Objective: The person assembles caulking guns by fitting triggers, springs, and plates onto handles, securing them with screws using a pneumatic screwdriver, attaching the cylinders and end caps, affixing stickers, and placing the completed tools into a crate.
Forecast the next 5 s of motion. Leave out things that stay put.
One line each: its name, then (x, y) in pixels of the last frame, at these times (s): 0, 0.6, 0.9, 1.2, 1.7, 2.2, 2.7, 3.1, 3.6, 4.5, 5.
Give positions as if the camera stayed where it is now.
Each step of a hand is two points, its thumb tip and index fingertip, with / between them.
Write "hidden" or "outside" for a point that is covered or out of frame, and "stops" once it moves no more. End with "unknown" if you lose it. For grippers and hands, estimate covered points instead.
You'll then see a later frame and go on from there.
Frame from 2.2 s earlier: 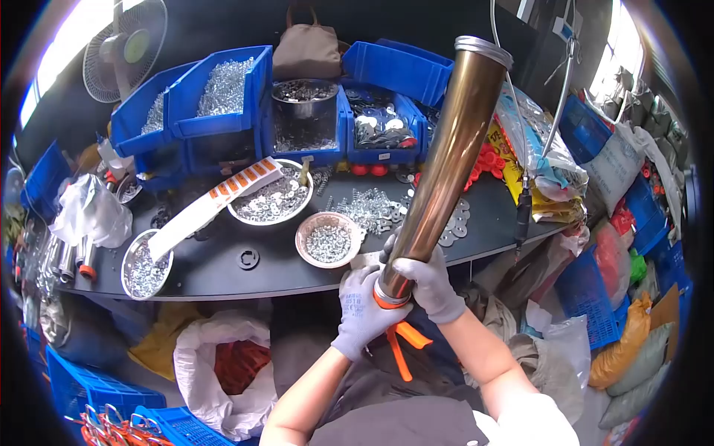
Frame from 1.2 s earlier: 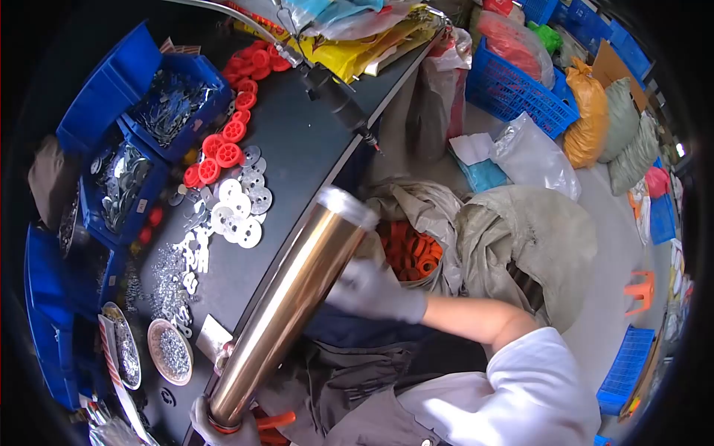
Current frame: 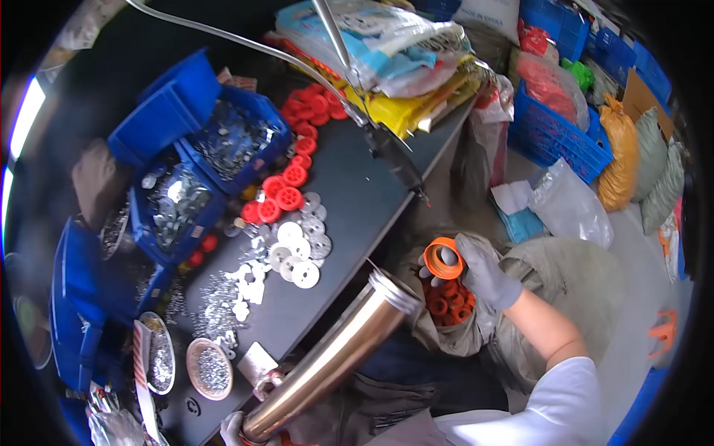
bronze caulking gun with orange handle: (318, 368) (318, 432) (284, 418) (276, 429) (259, 432) (253, 422) outside (266, 443) (334, 413) (303, 440) outside
orange end cap: (443, 258) (438, 349) (377, 295) (384, 295) (357, 287) (336, 280) hidden outside (304, 444) outside outside
small orange sticker: hidden hidden hidden hidden hidden hidden hidden hidden hidden (137, 376) (174, 412)
left hand: (273, 429)/(240, 416) outside outside outside outside outside outside outside (147, 403)/(138, 398) (127, 375)/(130, 374) (131, 386)/(119, 377)
right hand: (455, 241)/(429, 244) (379, 444)/(333, 423) (319, 389)/(316, 364) (308, 436)/(290, 413) (289, 410)/(288, 371) (285, 289)/(292, 321) (298, 436)/(304, 442) (332, 416)/(330, 413) (333, 355)/(327, 348) (127, 373)/(125, 370) (133, 388)/(126, 388)

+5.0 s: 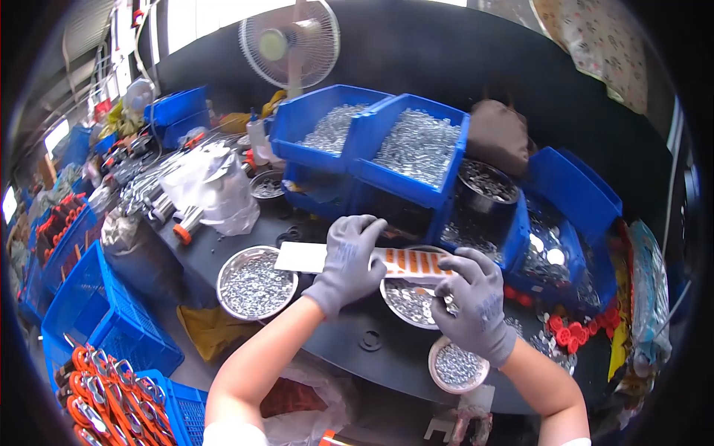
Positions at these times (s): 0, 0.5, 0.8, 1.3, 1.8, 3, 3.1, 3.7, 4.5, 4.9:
bronze caulking gun with orange handle: (363, 443) (363, 443) (363, 443) outside outside outside outside hidden hidden hidden
orange end cap: (328, 439) (328, 439) (328, 439) (321, 439) (323, 438) (337, 434) (333, 411) hidden hidden hidden
small orange sticker: (402, 344) (415, 436) outside outside outside outside outside hidden hidden hidden
white sheet of orange stickers: (366, 261) (377, 274) stops
left hand: (382, 263)/(384, 241) (409, 443)/(420, 433) outside outside outside outside/(392, 443) outside unknown
right hand: (441, 299)/(444, 292) outside/(454, 427) outside outside outside outside outside/(543, 434) outside outside outside

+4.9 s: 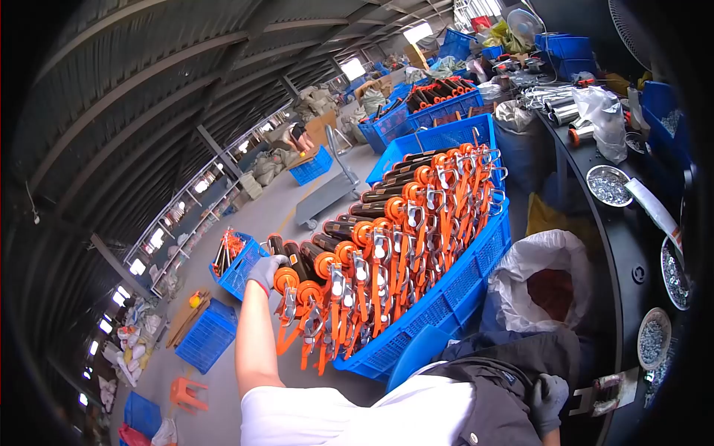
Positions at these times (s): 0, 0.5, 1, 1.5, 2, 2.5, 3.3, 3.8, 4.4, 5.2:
bronze caulking gun with orange handle: (281, 265) (284, 274) (289, 271) (308, 276) (308, 276) hidden hidden hidden hidden hidden
orange caulking gun handle: hidden hidden hidden hidden hidden hidden (598, 306) hidden (661, 298) hidden
left hand: (286, 259)/(288, 263) (299, 271)/(287, 268) (332, 322)/(316, 288) (348, 274)/(328, 254) (549, 290)/(550, 278) (547, 312)/(545, 308) (572, 322)/(585, 327) (616, 347)/(637, 340) (656, 280)/(662, 312) unknown
right hand: (540, 383)/(541, 381) (540, 383)/(541, 381) (539, 384)/(541, 382) (540, 384)/(541, 382) (572, 388)/(577, 383) unknown

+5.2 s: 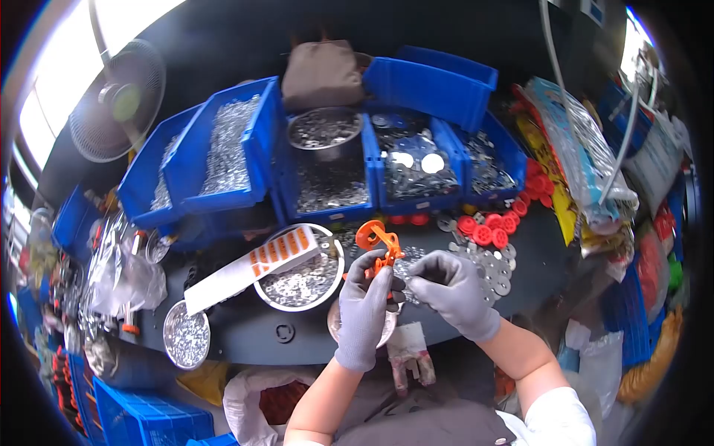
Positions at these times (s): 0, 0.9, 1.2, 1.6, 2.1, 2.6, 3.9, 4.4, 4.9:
orange caulking gun handle: (382, 259) (357, 288) (373, 279) (356, 281) (391, 279) (421, 296) (424, 266) (395, 284) (467, 301)
flat metal release plate: hidden hidden hidden hidden (458, 242) (447, 323) (429, 253) (380, 276) hidden
left hand: (385, 268)/(381, 253) (362, 308)/(356, 284) (373, 295)/(370, 275) (354, 283)/(355, 267) (393, 295)/(390, 279) (426, 306)/(421, 287) (437, 276)/(434, 251) (381, 296)/(393, 275) (466, 328)/(462, 302)
right hand: (411, 281)/(408, 273) (441, 269)/(435, 259) (451, 229)/(454, 224) (462, 231)/(461, 225) (462, 251)/(464, 245) (459, 334)/(467, 333) (444, 286)/(443, 273) (438, 282)/(438, 276) (479, 301)/(473, 294)

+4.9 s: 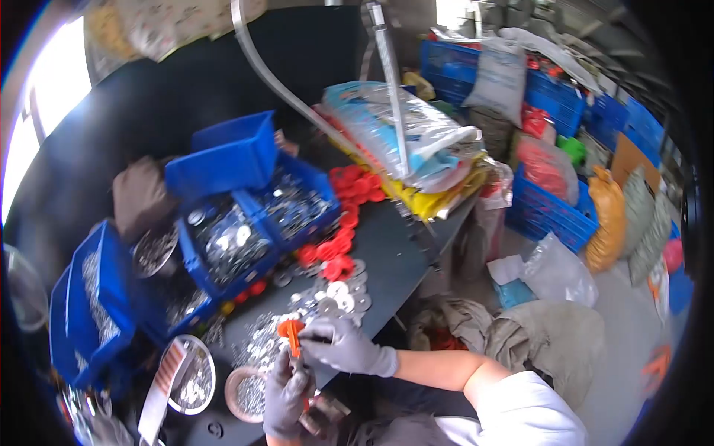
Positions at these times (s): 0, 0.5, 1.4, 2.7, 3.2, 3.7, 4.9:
orange caulking gun handle: (296, 348) (321, 344) (338, 340) (217, 373) (216, 369) (198, 389) (330, 433)
flat metal release plate: hidden hidden hidden (232, 366) (232, 364) (208, 386) hidden
hooked steel plunger rod: hidden hidden (487, 287) (338, 351) (328, 363) (332, 386) (319, 417)
left hand: (302, 372)/(298, 348) (343, 358)/(331, 337) (356, 357)/(351, 333) (248, 385)/(221, 363) (245, 384)/(219, 361) (228, 408)/(196, 386) outside/(340, 440)
right hand: (303, 344)/(298, 340) (438, 216)/(440, 203) (487, 278)/(479, 285) (373, 370)/(350, 365) (354, 384)/(335, 376) (339, 404)/(312, 405) (370, 401)/(366, 393)

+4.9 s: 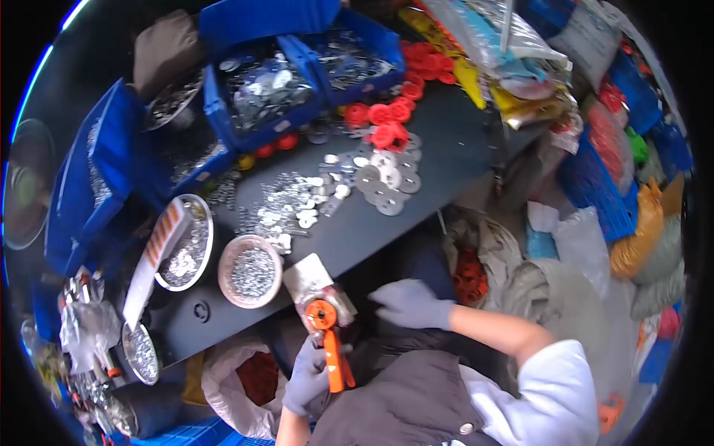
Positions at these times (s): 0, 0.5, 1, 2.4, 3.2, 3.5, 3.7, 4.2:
orange caulking gun handle: (329, 338) (329, 332) (329, 332) (310, 338) (318, 343) stops
orange ring collar: hidden hidden hidden (311, 249) (320, 246) (324, 241) (324, 241) (311, 314)
left hand: (332, 357)/(339, 350) (284, 254)/(283, 237) (284, 234)/(277, 219) (307, 329)/(294, 308) (301, 310)/(305, 303) (313, 320)/(299, 290) (333, 327)/(310, 296) (336, 338)/(307, 287)
right hand: (384, 308)/(381, 296) (443, 286)/(445, 285) (457, 285)/(458, 290) (317, 324)/(309, 309) (342, 268)/(334, 247) (333, 274)/(329, 252) (334, 266)/(329, 252) (344, 334)/(331, 332)

